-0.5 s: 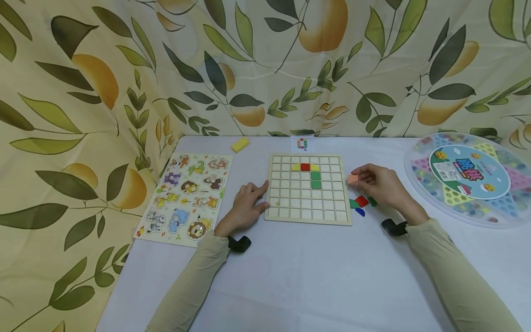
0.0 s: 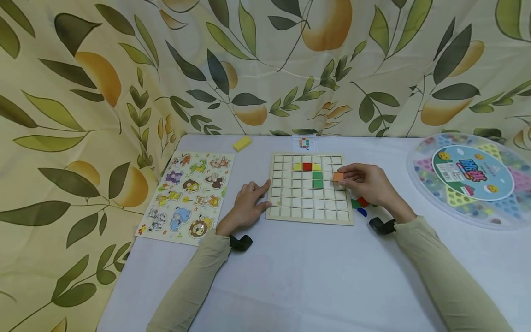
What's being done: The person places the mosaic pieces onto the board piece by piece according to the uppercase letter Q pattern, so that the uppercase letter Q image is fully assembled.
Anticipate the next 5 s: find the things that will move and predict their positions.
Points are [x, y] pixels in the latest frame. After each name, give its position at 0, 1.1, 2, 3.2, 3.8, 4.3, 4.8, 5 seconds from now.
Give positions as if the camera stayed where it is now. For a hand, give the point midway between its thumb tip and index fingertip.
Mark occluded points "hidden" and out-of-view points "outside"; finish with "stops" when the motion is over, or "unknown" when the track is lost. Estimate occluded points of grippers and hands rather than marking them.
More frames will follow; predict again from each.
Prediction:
orange square tile: [338, 177] [309, 178] [299, 175] stops
right hand: [348, 178] [319, 178] [309, 175] [308, 174] [327, 174] [363, 180] [381, 188] [383, 186]

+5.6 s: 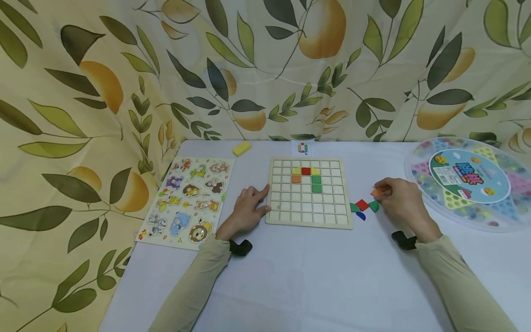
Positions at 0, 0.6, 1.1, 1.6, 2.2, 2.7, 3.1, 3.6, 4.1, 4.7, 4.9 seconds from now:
orange square tile: [377, 194] [368, 194] [360, 188] [341, 186] [319, 188] [305, 188] [299, 188] stops
right hand: [385, 192] [376, 194] [365, 189] [348, 186] [329, 188] [315, 188] [309, 187] stops

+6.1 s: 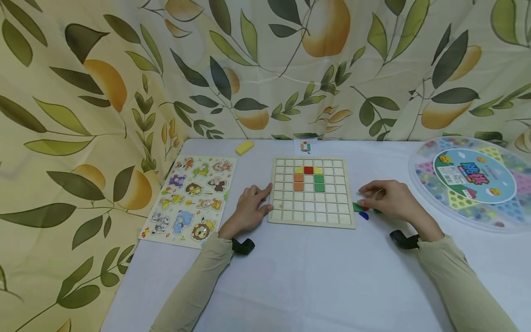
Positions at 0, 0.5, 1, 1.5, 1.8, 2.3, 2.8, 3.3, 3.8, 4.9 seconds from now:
green quarter-circle tile: [358, 207] [357, 207] [357, 201] [358, 198] [360, 195] [353, 190] [335, 189] [322, 196] [315, 192] [302, 195]
right hand: [366, 198] [365, 204] [364, 201] [366, 200] [366, 191] [361, 188] [344, 190] [333, 190] [324, 193] [310, 196]

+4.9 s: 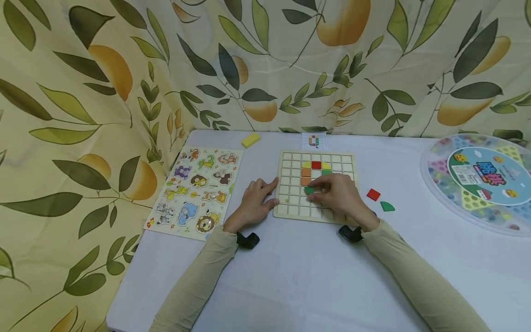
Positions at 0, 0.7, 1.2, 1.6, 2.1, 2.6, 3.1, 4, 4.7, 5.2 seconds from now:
red square tile: [373, 195] [373, 195] [373, 195] [373, 195] [373, 195] [373, 195] [374, 195] [365, 187] [351, 186] [338, 185]
right hand: [317, 193] [317, 192] [318, 191] [325, 192] [365, 190] [380, 196] [379, 198] [372, 190] [360, 189] [349, 188]

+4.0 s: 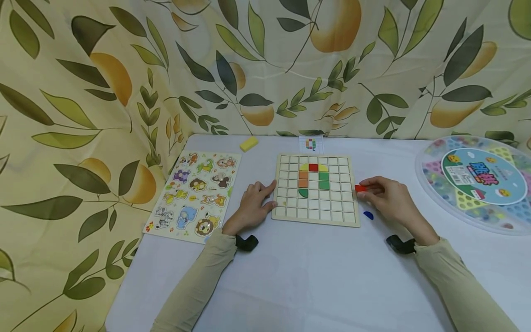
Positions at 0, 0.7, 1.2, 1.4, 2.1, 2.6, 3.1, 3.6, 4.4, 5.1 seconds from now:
red square tile: [361, 188] [347, 188] [334, 187] [329, 188] [317, 192] stops
right hand: [368, 191] [356, 190] [345, 189] [340, 189] [327, 193] [324, 196] [323, 194] [324, 194] [345, 196] [372, 204]

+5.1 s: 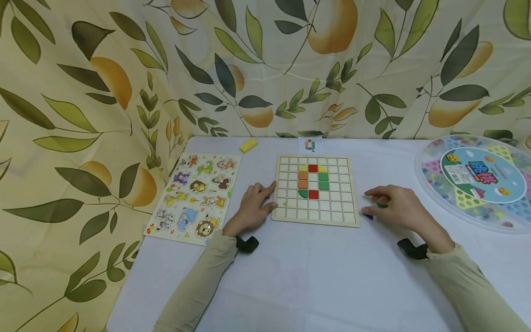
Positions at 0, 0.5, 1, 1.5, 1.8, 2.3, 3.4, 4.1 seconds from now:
green quarter-circle tile: [382, 206] [382, 206] [383, 208] [383, 207] [382, 202] [368, 196] [340, 198] [334, 198]
right hand: [371, 204] [380, 207] [384, 209] [387, 209] [386, 203] [375, 197] [349, 199] [344, 199]

